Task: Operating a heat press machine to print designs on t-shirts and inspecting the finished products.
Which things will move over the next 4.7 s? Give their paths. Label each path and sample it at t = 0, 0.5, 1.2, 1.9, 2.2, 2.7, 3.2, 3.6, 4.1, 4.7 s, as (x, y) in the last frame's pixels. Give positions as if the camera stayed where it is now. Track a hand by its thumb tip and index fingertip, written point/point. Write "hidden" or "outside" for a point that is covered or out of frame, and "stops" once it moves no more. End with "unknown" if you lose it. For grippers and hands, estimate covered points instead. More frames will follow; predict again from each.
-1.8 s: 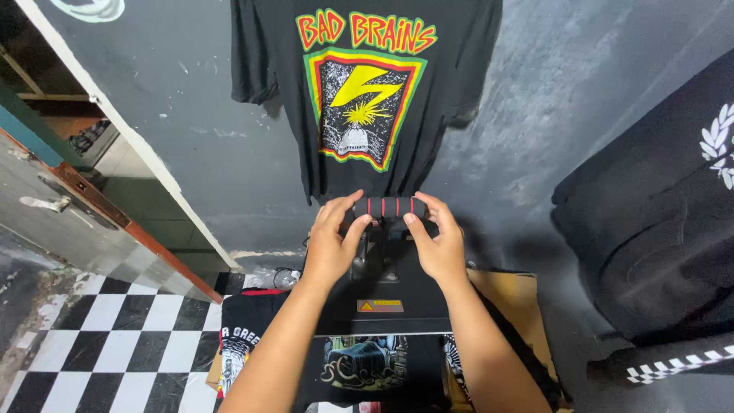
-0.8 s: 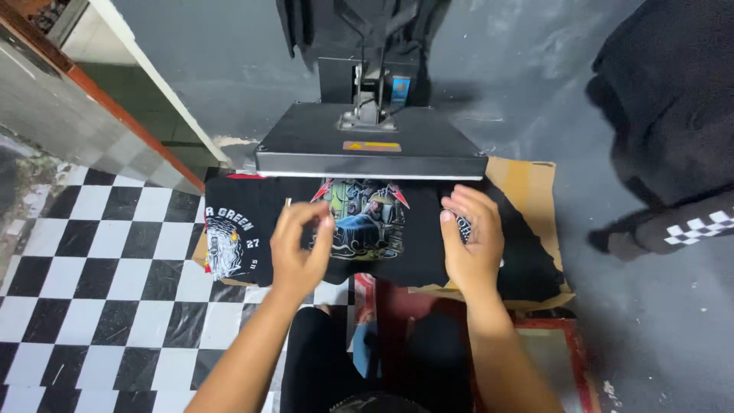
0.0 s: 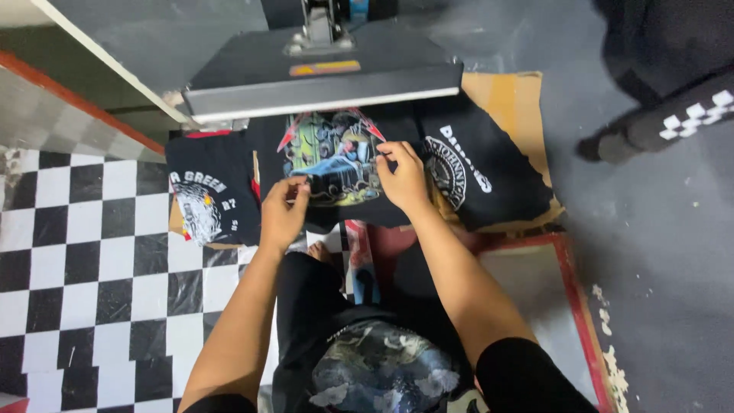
black Metallica print t-shirt: (333, 161) (336, 155) (333, 160) (341, 162) (337, 172) (321, 168) (291, 190) (221, 250) (94, 255) (112, 271)
left hand: (307, 188)/(305, 184) (290, 211)/(269, 199) (261, 217)/(264, 221) (259, 204)/(258, 207) (271, 189)/(265, 197) (232, 177)/(226, 175) (201, 212)/(181, 196) (151, 233)/(137, 231) (39, 262)/(8, 250) (134, 225)/(72, 195)
right hand: (378, 157)/(378, 150) (398, 191)/(398, 181) (417, 191)/(421, 187) (436, 168)/(434, 167) (407, 151)/(426, 167) (422, 143)/(436, 126) (426, 152)/(443, 129) (323, 146)/(342, 121) (300, 145)/(303, 119) (244, 215)/(243, 203)

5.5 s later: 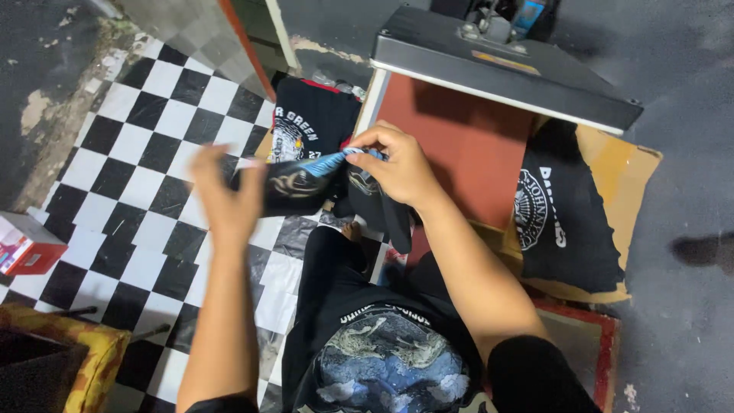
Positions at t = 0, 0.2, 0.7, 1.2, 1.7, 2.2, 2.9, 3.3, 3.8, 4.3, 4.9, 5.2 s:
black Metallica print t-shirt: (327, 178) (353, 191) (343, 190) (353, 193) (363, 201) (370, 193) (377, 197) (377, 196) (382, 197) stops
left hand: (261, 161)/(233, 147) (331, 179)/(329, 175) (316, 173)/(310, 171) (320, 175)/(319, 171) (334, 178)/(336, 175) (357, 183)/(348, 176) (359, 179)/(348, 169) (353, 177)/(351, 172) (370, 202)/(362, 187) (362, 190)/(363, 184) (361, 196)/(361, 193) (358, 203)/(357, 190)
right hand: (345, 161)/(348, 149) (346, 174)/(349, 160) (367, 173)/(366, 167) (371, 173)/(371, 167) (363, 183)/(370, 167) (384, 178)/(383, 171) (388, 181)/(388, 177) (385, 186)/(390, 176) (402, 189)/(404, 181) (397, 192)/(395, 189) (397, 200)/(396, 192) (407, 204)/(406, 192)

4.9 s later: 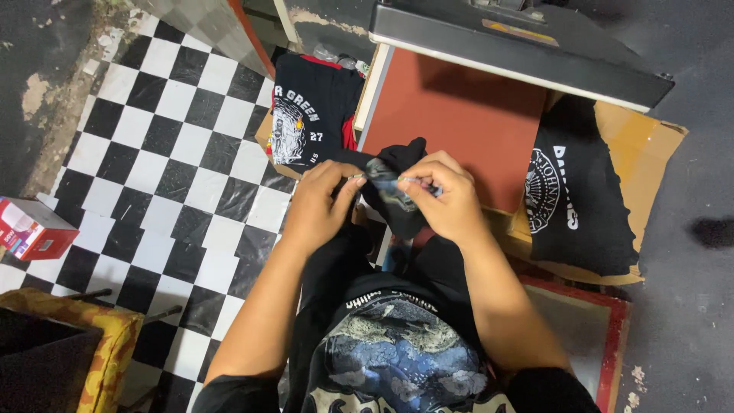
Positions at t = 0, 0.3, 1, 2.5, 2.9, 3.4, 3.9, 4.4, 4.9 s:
black Metallica print t-shirt: (388, 186) (387, 186) (385, 195) (389, 212) (387, 205) (388, 201) (388, 202) (390, 200) (398, 199)
left hand: (362, 182)/(362, 178) (360, 189)/(358, 175) (357, 203)/(356, 188) (374, 241)/(376, 179) (371, 198)/(372, 189) (371, 201)/(368, 184) (370, 205)/(374, 194) (380, 211)/(374, 184) (387, 214)/(385, 207)
right hand: (401, 183)/(400, 175) (412, 186)/(411, 175) (418, 196)/(407, 181) (400, 195)/(403, 186) (391, 198)/(400, 178) (402, 192)/(402, 183) (402, 195)/(408, 186) (408, 192)/(408, 182) (412, 185)/(413, 175)

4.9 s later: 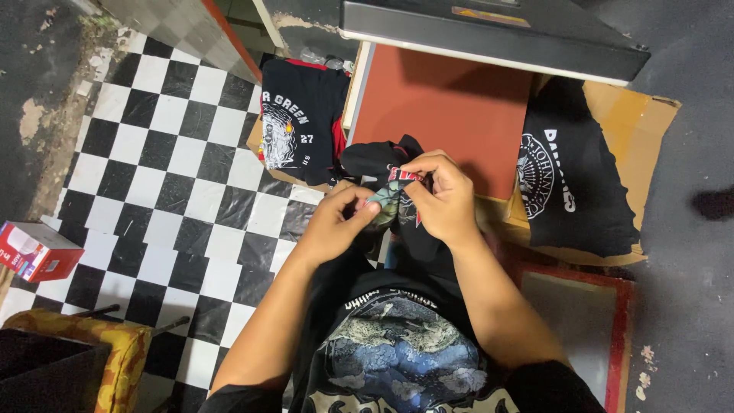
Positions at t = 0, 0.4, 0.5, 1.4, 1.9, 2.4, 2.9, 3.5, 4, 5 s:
black Metallica print t-shirt: (388, 195) (383, 194) (377, 187) (356, 203) (374, 202) (389, 223) (381, 206) (387, 183) (438, 172) (495, 185)
left hand: (378, 210)/(376, 203) (367, 174)/(370, 174) (349, 164)/(352, 166) (328, 198)/(306, 191) (350, 203)/(326, 192) (372, 200)/(376, 181) (340, 161)/(327, 153) (334, 157)/(315, 132) (386, 107)/(365, 99) (443, 99)/(440, 87)
right hand: (401, 180)/(400, 170) (377, 210)/(374, 214) (371, 221)/(374, 216) (378, 209)/(391, 151) (395, 168)/(392, 153) (385, 203)/(385, 171) (416, 185)/(430, 174) (437, 211)/(452, 193) (524, 154)/(535, 146) (599, 161)/(612, 153)

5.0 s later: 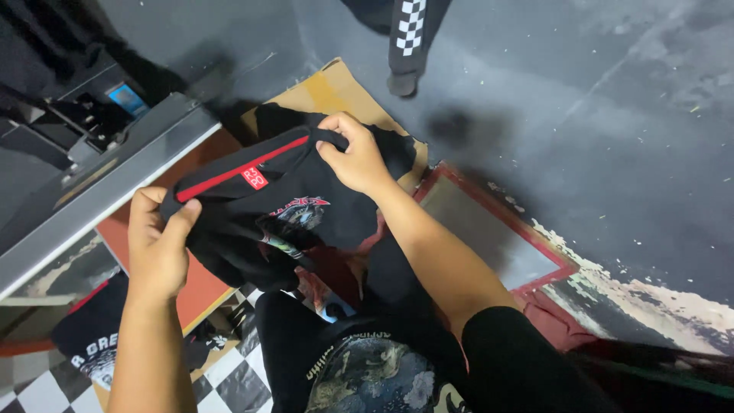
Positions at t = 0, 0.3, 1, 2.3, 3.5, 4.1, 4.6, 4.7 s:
black Metallica print t-shirt: (287, 220) (287, 222) (234, 266) (229, 258) (237, 274) (263, 232) (273, 236) (263, 239)
left hand: (188, 210)/(177, 205) (189, 217)/(181, 205) (147, 283)/(128, 280) (80, 285)/(75, 278) (166, 267)/(148, 267) (256, 257)/(272, 251) (230, 289)/(236, 287) (204, 303)/(207, 294)
right hand: (324, 146)/(322, 137) (319, 159)/(320, 143) (250, 191)/(250, 184) (275, 150)/(283, 149) (223, 249)/(202, 245) (220, 180)/(202, 169) (240, 163)/(228, 155) (244, 173)/(247, 165)

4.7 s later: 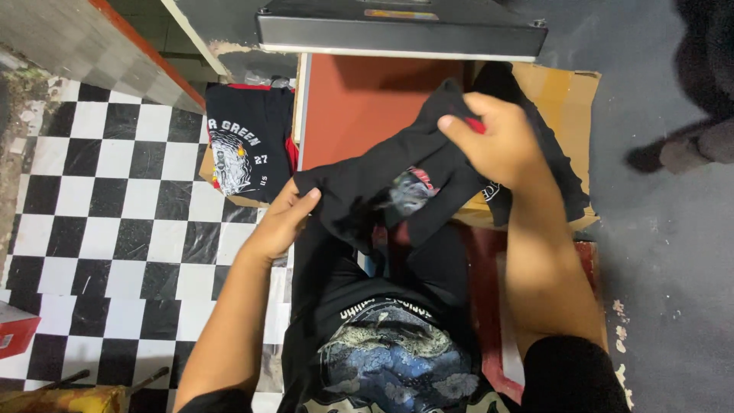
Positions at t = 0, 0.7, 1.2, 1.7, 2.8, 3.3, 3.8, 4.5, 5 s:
black Metallica print t-shirt: (401, 184) (305, 166) (177, 229) outside outside outside outside outside outside
left hand: (314, 192)/(318, 186) (282, 165)/(222, 94) (69, 210)/outside outside outside outside outside outside outside
right hand: (444, 120)/(449, 115) (343, 229)/(349, 208) (282, 211)/(268, 190) (91, 105)/(44, 71) (20, 184)/outside (41, 169)/(6, 161) (62, 153)/(22, 131) (8, 72)/(6, 62) (86, 96)/(101, 97)

